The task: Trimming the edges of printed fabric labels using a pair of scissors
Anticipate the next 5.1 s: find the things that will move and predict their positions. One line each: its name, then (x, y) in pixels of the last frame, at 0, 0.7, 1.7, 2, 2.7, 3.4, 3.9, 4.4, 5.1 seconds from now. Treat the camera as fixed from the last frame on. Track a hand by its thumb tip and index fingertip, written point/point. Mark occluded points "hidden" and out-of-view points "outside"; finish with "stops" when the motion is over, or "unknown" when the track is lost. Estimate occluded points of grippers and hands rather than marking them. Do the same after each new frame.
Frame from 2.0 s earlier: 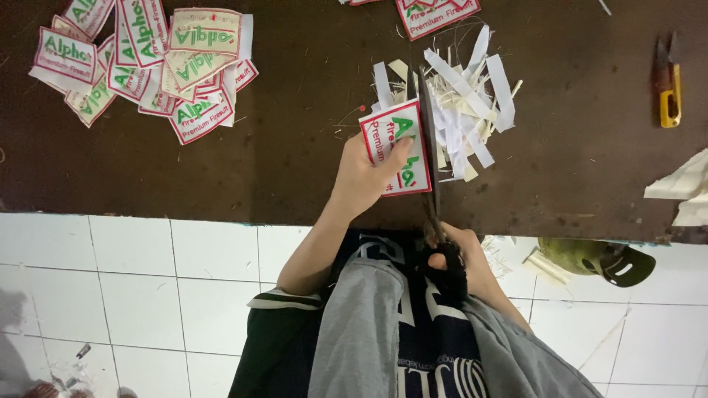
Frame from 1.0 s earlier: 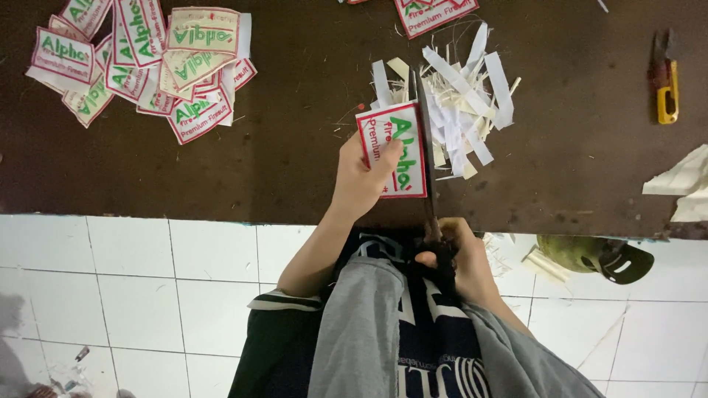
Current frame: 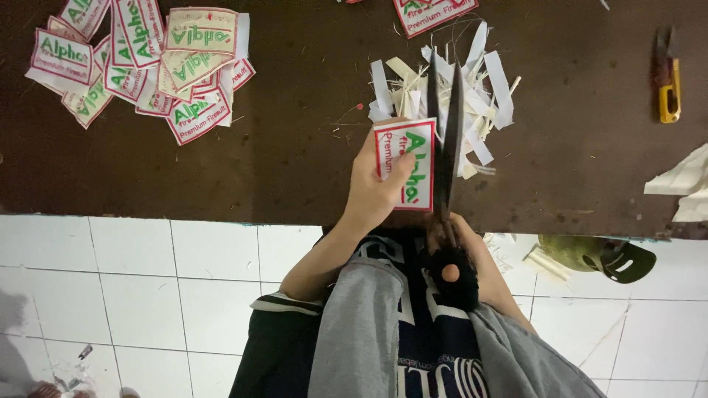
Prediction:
red-bordered Alpha fabric label: (405, 165) (409, 171) (404, 165) (374, 135) (385, 133) stops
left hand: (409, 154)/(409, 138) (411, 164)/(413, 153) (409, 160)/(409, 145) (371, 130)/(375, 122) (390, 134)/(387, 112) (392, 135)/(388, 112) (391, 138)/(387, 115) (393, 138)/(389, 114) (399, 138)/(395, 115)
right hand: (446, 277)/(429, 216) (447, 283)/(428, 215) (437, 259)/(435, 232) (458, 284)/(432, 232) (450, 290)/(421, 222) (435, 278)/(425, 217) (445, 277)/(418, 217) (440, 276)/(424, 223) (430, 269)/(425, 224)

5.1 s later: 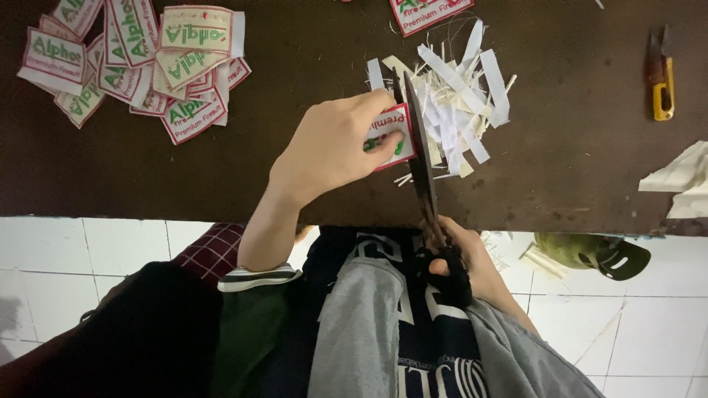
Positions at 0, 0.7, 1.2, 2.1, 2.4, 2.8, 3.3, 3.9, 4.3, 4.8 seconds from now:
red-bordered Alpha fabric label: (385, 137) (376, 83) (385, 97) (386, 127) (392, 131) (394, 143) (405, 158) (389, 136) (394, 143) (392, 145)
large black tailor scissors: (428, 202) (435, 199) (425, 202) (429, 202) (439, 196) (443, 195) (442, 196) (433, 209) (434, 204) (432, 196)
left hand: (397, 138)/(392, 115) (358, 81)/(346, 79) (362, 104)/(360, 97) (395, 134)/(399, 119) (385, 149)/(395, 147) (393, 167)/(393, 139) (413, 176)/(413, 160) (398, 130)/(394, 127) (409, 136)/(402, 133) (407, 135)/(401, 131)
right hand: (428, 269)/(423, 224) (445, 265)/(423, 228) (442, 272)/(415, 225) (448, 274)/(418, 231) (444, 267)/(437, 215) (459, 268)/(429, 223) (456, 267)/(432, 227) (454, 282)/(422, 220) (448, 279)/(424, 218) (432, 271)/(425, 220)

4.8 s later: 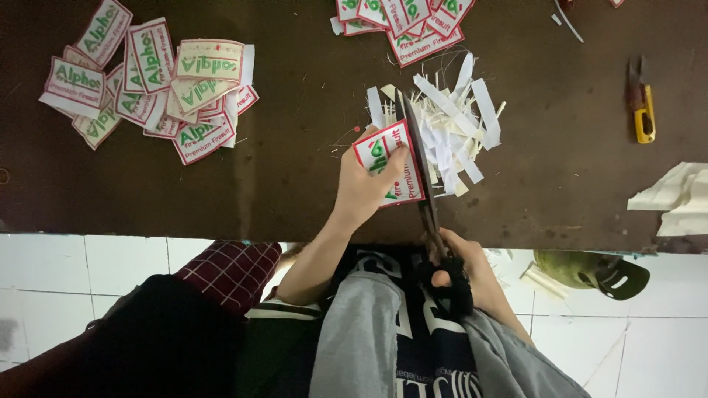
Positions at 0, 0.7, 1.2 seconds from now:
right hand: (430, 286)/(423, 237) (450, 296)/(417, 237) (441, 288)/(419, 232)

